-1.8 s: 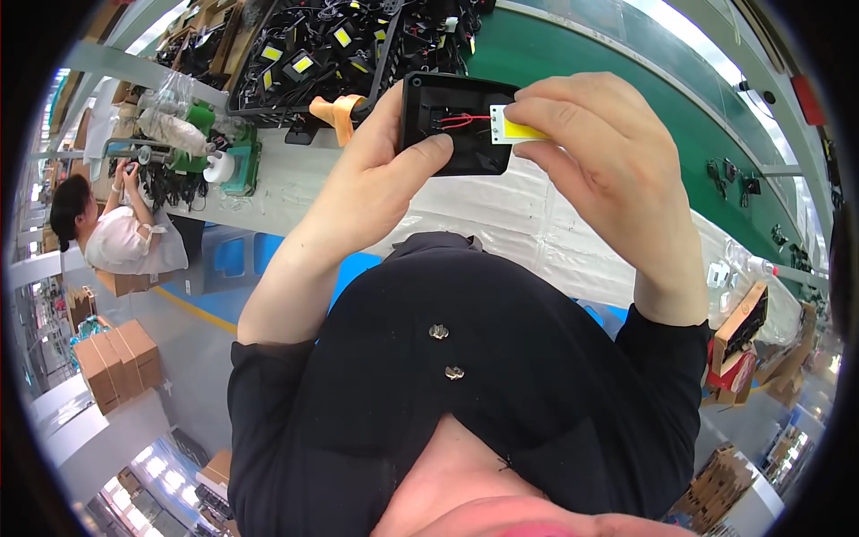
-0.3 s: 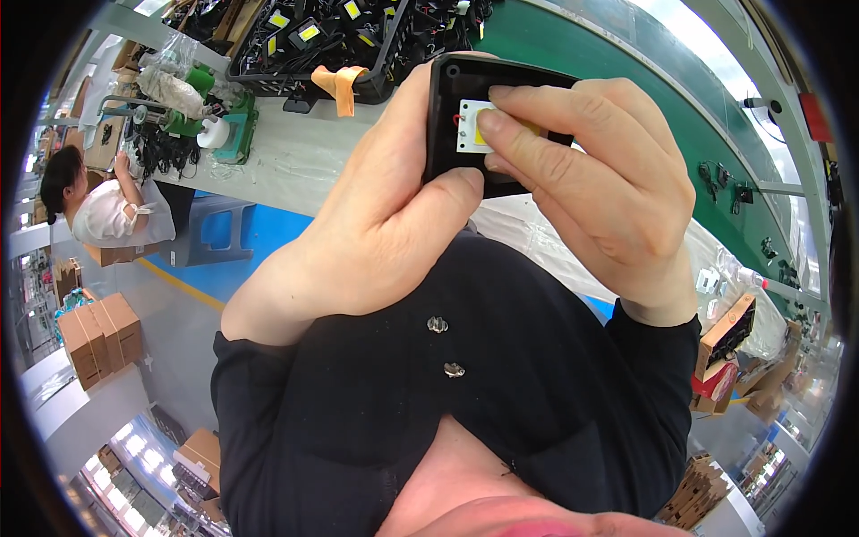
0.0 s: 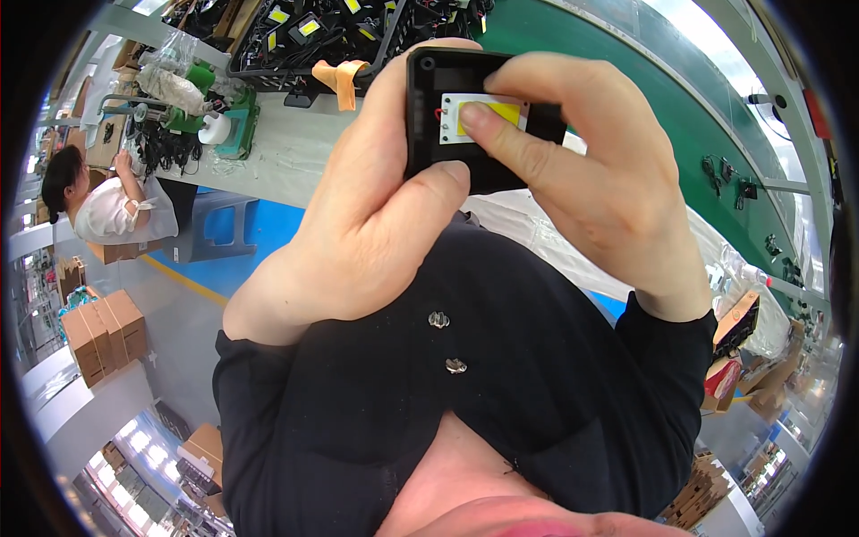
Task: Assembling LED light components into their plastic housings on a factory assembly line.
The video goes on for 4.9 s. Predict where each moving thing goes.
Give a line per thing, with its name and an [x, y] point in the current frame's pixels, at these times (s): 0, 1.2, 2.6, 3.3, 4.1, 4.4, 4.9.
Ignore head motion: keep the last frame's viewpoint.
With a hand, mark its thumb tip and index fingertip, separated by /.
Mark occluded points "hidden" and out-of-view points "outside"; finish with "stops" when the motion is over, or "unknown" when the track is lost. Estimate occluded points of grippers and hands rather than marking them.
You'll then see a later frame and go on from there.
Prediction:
black LED light housing with cable: [483, 121] [445, 85] hidden hidden hidden hidden hidden
black LED light housing with cable: hidden hidden [519, 83] [522, 98] [512, 99] [515, 127] [517, 156]
left hand: [447, 168]/[471, 55] [427, 75]/[428, 43] [442, 76]/[447, 65] [516, 84]/[522, 74] [511, 111]/[507, 72] [511, 104]/[514, 85] [498, 73]/[527, 134]
right hand: [515, 154]/[485, 118] [448, 77]/[450, 64] [524, 91]/[514, 87] [553, 155]/[597, 95] [606, 112]/[602, 89] [586, 103]/[577, 77] [542, 134]/[527, 113]

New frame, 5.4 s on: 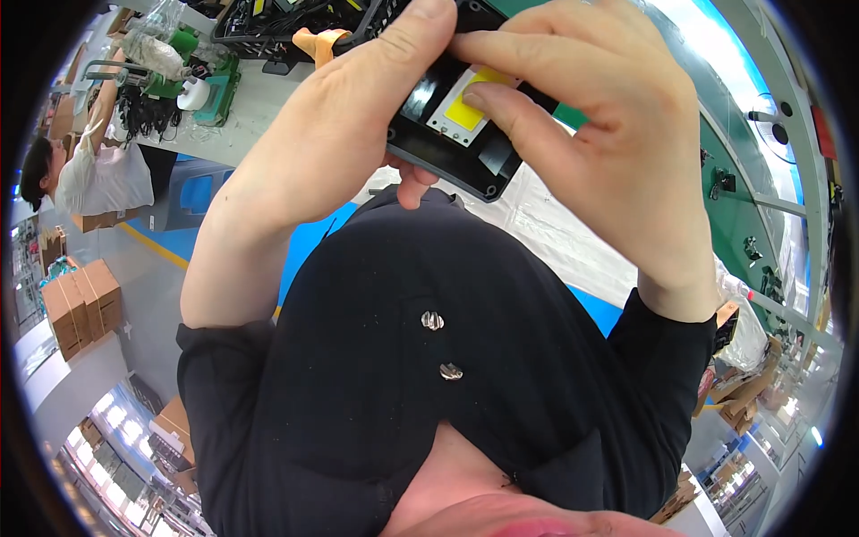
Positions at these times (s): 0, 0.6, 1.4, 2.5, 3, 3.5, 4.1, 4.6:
black LED light housing with cable: [467, 107] [510, 65] [498, 89] [522, 108] [487, 84] [483, 91] outside outside
left hand: outside/[487, 54] [503, 86]/[480, 4] [478, 123]/outside [467, 101]/[504, 23] [468, 113]/[461, 12] [468, 99]/[469, 39] unknown
right hand: [535, 126]/[487, 72] [520, 66]/[522, 34] [501, 85]/[514, 19] [499, 83]/[529, 67] [506, 69]/[497, 31] [497, 79]/[506, 67] [493, 71]/[494, 65] outside

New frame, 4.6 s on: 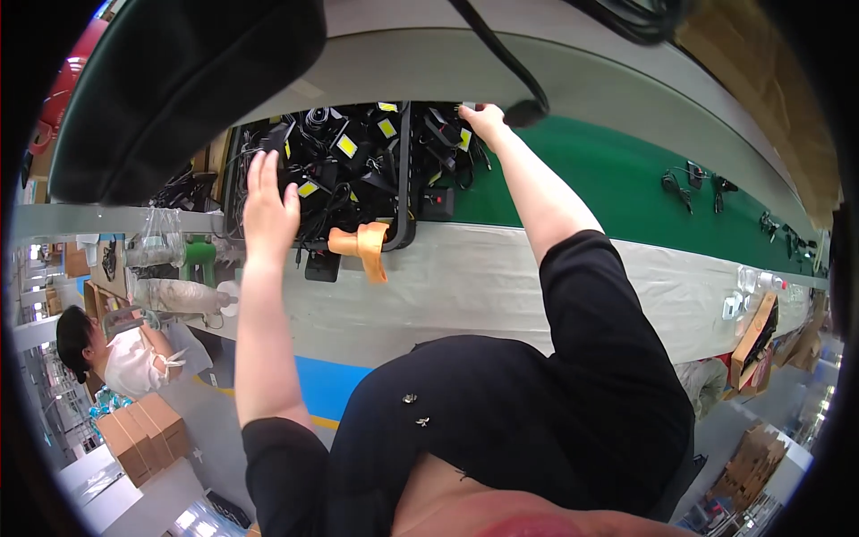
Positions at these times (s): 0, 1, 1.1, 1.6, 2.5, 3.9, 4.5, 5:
black LED light housing with cable: hidden [579, 244] [593, 261] [635, 380] [623, 418] [625, 439] [633, 437] [623, 430]
left hand: [287, 189]/[268, 156] [482, 311]/[481, 288] [518, 309]/[511, 272] [623, 396]/[629, 337] [635, 413]/[627, 375] [618, 454]/[631, 406] [618, 445]/[640, 434] [610, 437]/[629, 428]
right hand: [457, 111]/[473, 103] [598, 247]/[596, 252] [612, 272]/[608, 274] [667, 383]/[679, 383] [652, 427]/[660, 438] [629, 440]/[638, 442] [633, 432]/[631, 418] [626, 432]/[618, 409]

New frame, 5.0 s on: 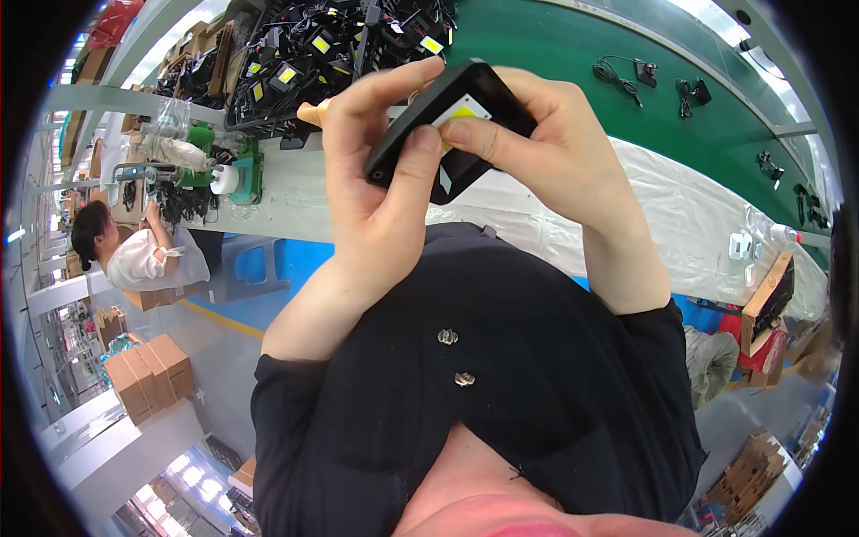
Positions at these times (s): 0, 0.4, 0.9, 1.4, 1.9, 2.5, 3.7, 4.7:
black LED light housing with cable: [450, 132] [459, 144] [452, 149] [251, 35] hidden hidden hidden hidden
black LED light housing with cable: hidden hidden hidden hidden hidden [499, 29] [476, 107] [442, 92]
left hand: [423, 131]/[413, 82] [425, 152]/[414, 65] [428, 130]/[404, 79] [240, 53]/[235, 25] [331, 123]/[332, 110] [392, 105]/[396, 78] [437, 94]/[446, 53] [419, 124]/[417, 28]
right hand: [451, 130]/[447, 116] [453, 140]/[434, 103] [451, 140]/[434, 91] [487, 119]/[487, 104] [429, 31]/[419, 26] [514, 32]/[505, 28] [535, 165]/[544, 125] [461, 126]/[478, 95]

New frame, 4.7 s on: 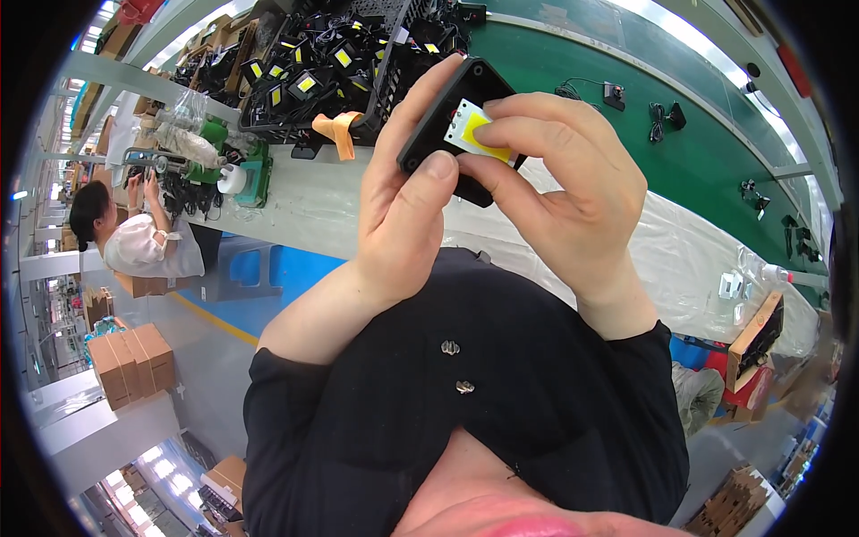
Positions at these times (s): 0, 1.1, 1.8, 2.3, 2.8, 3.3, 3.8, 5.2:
black LED light housing with cable: [464, 132] [452, 131] [474, 156] [275, 20] hidden hidden hidden hidden
black LED light housing with cable: [613, 95] [613, 95] [613, 95] [613, 95] [583, 81] [512, 31] [429, 102] [382, 147]
left hand: [443, 160]/[448, 67] [432, 133]/[423, 67] [455, 155]/[460, 110] [262, 41]/[273, 9] [318, 140]/[323, 128] [406, 118]/[400, 90] [444, 129]/[428, 55] [342, 156]/[364, 112]
right hand: [477, 164]/[497, 139] [495, 150]/[505, 95] [480, 151]/[476, 132] [521, 177]/[520, 165] [573, 79]/[596, 76] [532, 40]/[530, 21] [478, 123]/[480, 64] [442, 128]/[434, 90]

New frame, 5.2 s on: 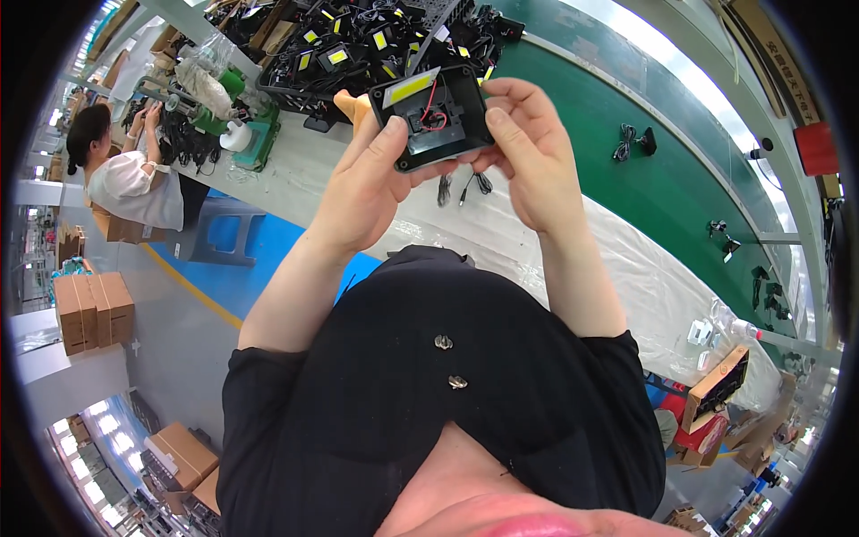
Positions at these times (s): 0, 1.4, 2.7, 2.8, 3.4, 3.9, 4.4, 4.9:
black LED light housing with cable: [434, 118] [417, 105] [442, 116] [442, 117] [424, 124] [466, 141] [499, 174] [264, 7]
left hand: [396, 116]/[418, 85] [423, 100]/[418, 75] [401, 130]/[427, 76] [403, 132]/[427, 75] [392, 134]/[396, 73] [432, 142]/[434, 88] [461, 185]/[499, 148] [264, 11]/outside
right hand: [489, 116]/[487, 83] [489, 144]/[491, 122] [452, 151]/[446, 120] [455, 154]/[448, 121] [444, 186]/[426, 132] [462, 143]/[455, 132] [509, 238]/[488, 131] [404, 7]/outside

